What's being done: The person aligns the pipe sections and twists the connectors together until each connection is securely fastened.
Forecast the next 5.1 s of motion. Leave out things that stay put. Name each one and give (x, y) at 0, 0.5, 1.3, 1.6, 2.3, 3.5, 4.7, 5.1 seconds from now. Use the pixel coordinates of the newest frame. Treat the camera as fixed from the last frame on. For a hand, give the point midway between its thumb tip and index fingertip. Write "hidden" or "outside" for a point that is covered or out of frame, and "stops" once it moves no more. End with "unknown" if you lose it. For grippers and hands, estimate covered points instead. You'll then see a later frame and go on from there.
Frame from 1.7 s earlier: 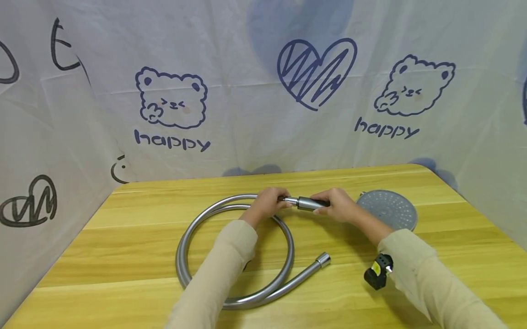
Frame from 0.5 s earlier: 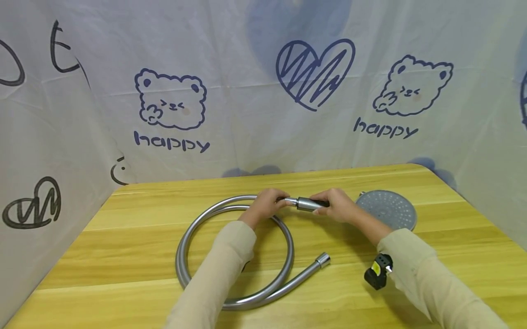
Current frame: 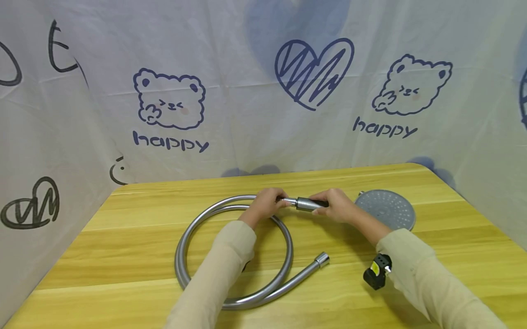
gray handheld shower head: (372, 204) (372, 204) (371, 204) (371, 202) (363, 195) (336, 183) (332, 184) (331, 186)
left hand: (287, 200) (286, 201) (288, 201) (287, 200) (284, 194) (267, 191) unknown
right hand: (306, 204) (306, 204) (305, 203) (305, 202) (302, 194) (285, 187) stops

